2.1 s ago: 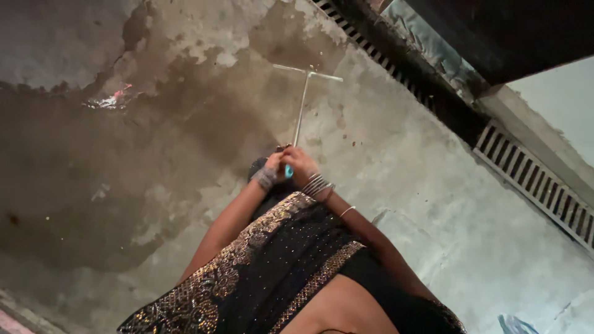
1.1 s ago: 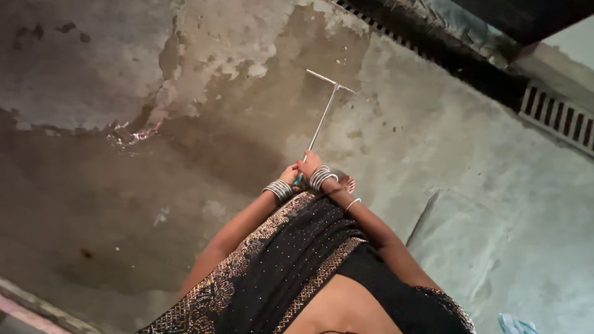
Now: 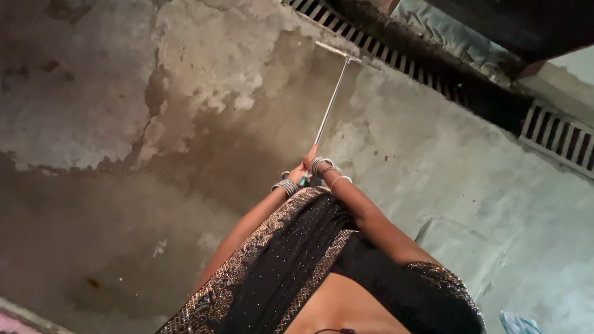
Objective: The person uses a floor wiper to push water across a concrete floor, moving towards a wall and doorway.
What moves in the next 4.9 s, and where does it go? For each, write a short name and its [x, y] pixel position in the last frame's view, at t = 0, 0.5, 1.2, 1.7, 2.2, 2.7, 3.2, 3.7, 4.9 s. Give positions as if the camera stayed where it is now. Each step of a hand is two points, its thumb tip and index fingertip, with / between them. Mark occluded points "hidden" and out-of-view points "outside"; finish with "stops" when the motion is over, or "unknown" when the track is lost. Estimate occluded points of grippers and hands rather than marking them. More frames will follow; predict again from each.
long-handled floor wiper: [331, 100] [337, 88] [284, 125] [281, 113] [303, 69] [303, 72] [275, 107] [271, 157] [283, 186]
left hand: [320, 167]/[324, 149] [319, 155]/[319, 138] [260, 195]/[260, 183] [257, 184]/[256, 172] [281, 132]/[280, 121] [284, 138]/[277, 126] [263, 172]/[257, 158] [244, 228]/[242, 212] [274, 249]/[269, 227]
right hand: [299, 148]/[301, 155] [294, 134]/[301, 148] [240, 189]/[253, 193] [243, 166]/[262, 161] [265, 105]/[266, 124] [267, 120]/[273, 119] [252, 170]/[251, 162] [232, 230]/[242, 217] [265, 239]/[261, 233]

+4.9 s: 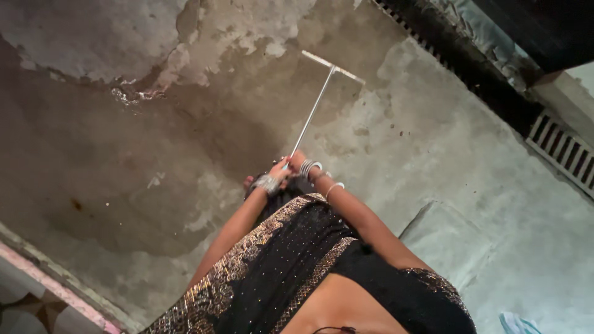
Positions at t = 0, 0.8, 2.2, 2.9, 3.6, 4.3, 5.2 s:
long-handled floor wiper: [314, 110] [279, 141] [232, 139] [223, 171] [219, 152] [199, 209] [191, 208]
left hand: [293, 171]/[290, 152] [245, 205]/[244, 189] [214, 187]/[220, 183] [232, 246]/[231, 235] [236, 207]/[235, 203] [226, 263]/[227, 257] [215, 259]/[213, 253]
right hand: [284, 162]/[281, 157] [253, 196]/[244, 180] [216, 205]/[211, 191] [232, 236]/[226, 231] [226, 192]/[227, 188] [216, 248]/[211, 249] [209, 240]/[206, 239]

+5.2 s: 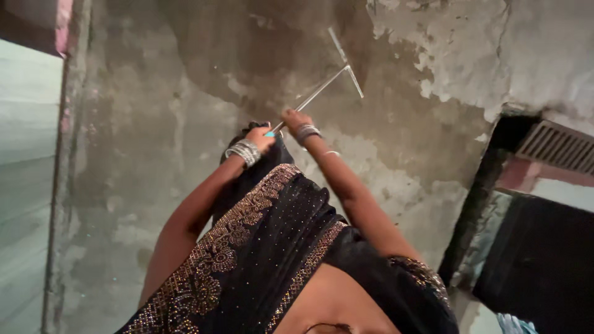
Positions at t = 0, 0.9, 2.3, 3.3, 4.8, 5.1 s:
long-handled floor wiper: [315, 93] [280, 132] [293, 69] [265, 41] outside outside
left hand: [273, 139]/[275, 134] [249, 178]/[238, 182] [246, 108]/[242, 111] [237, 100]/[232, 90] [255, 60]/[249, 43] [255, 52]/[243, 41]
right hand: [285, 123]/[283, 120] [253, 168]/[253, 154] [256, 95]/[261, 94] [237, 68]/[242, 76] [255, 44]/[255, 36] [250, 40]/[251, 35]

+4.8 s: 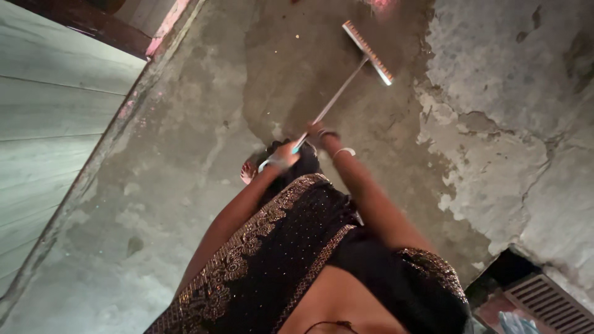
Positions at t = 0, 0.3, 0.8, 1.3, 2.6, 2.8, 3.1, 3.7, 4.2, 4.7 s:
long-handled floor wiper: [337, 95] [338, 95] [285, 96] [300, 50] [257, 36] [243, 40] [255, 28] [269, 3] outside outside
left hand: [301, 154]/[303, 137] [304, 150]/[298, 133] [242, 165]/[241, 150] [266, 97]/[267, 90] [206, 88]/[212, 85] [195, 93]/[197, 86] [200, 75]/[204, 71] [191, 43]/[199, 38] [273, 14]/[276, 13] [186, 41]/[191, 37]
right hand: [308, 136]/[311, 128] [304, 133]/[307, 127] [242, 139]/[246, 141] [274, 71]/[278, 77] [228, 96]/[228, 92] [201, 79]/[209, 73] [212, 61]/[218, 61] [211, 32]/[217, 38] [280, 6]/[285, 7] [206, 35]/[210, 35]

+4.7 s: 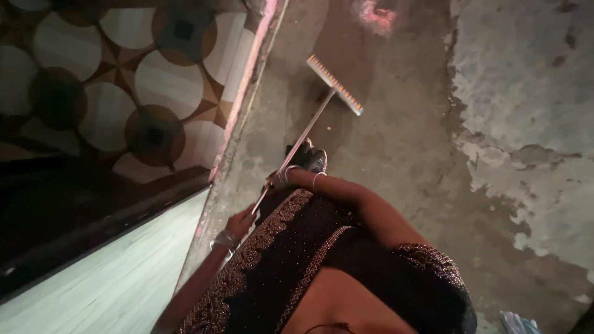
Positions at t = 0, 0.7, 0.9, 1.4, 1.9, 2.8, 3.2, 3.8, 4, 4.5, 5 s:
long-handled floor wiper: [305, 134] [318, 102] [320, 93] [322, 53] [325, 32] [296, 28] [317, 7] outside outside outside outside
left hand: [255, 214]/[255, 203] [271, 163]/[272, 155] [271, 148]/[271, 139] [263, 90]/[267, 86] [271, 53]/[275, 54] [237, 65]/[243, 60] [256, 41]/[260, 41] outside outside outside outside
right hand: [267, 198]/[267, 190] [278, 155]/[278, 146] [277, 140]/[278, 131] [268, 81]/[269, 77] [278, 49]/[287, 46] [247, 65]/[250, 59] [267, 38]/[272, 34] outside outside outside outside

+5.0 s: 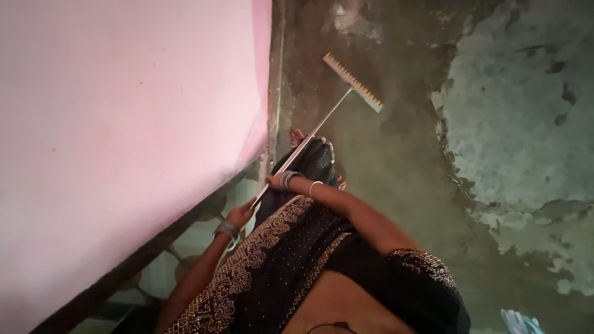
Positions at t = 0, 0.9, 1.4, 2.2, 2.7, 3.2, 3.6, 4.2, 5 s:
long-handled floor wiper: [312, 135] [315, 124] [314, 105] [322, 63] [316, 49] [344, 2] outside outside outside
left hand: [257, 207]/[258, 193] [274, 199]/[272, 187] [273, 179]/[272, 168] [282, 129]/[281, 116] [277, 126]/[277, 113] [294, 72]/[295, 64] [330, 16]/[331, 12] [280, 62]/[278, 56] outside
right hand: [265, 184]/[267, 182] [279, 178]/[279, 172] [277, 160]/[277, 155] [286, 108]/[291, 109] [280, 113]/[279, 108] [300, 60]/[300, 57] [336, 8]/[337, 5] [287, 48]/[286, 51] outside

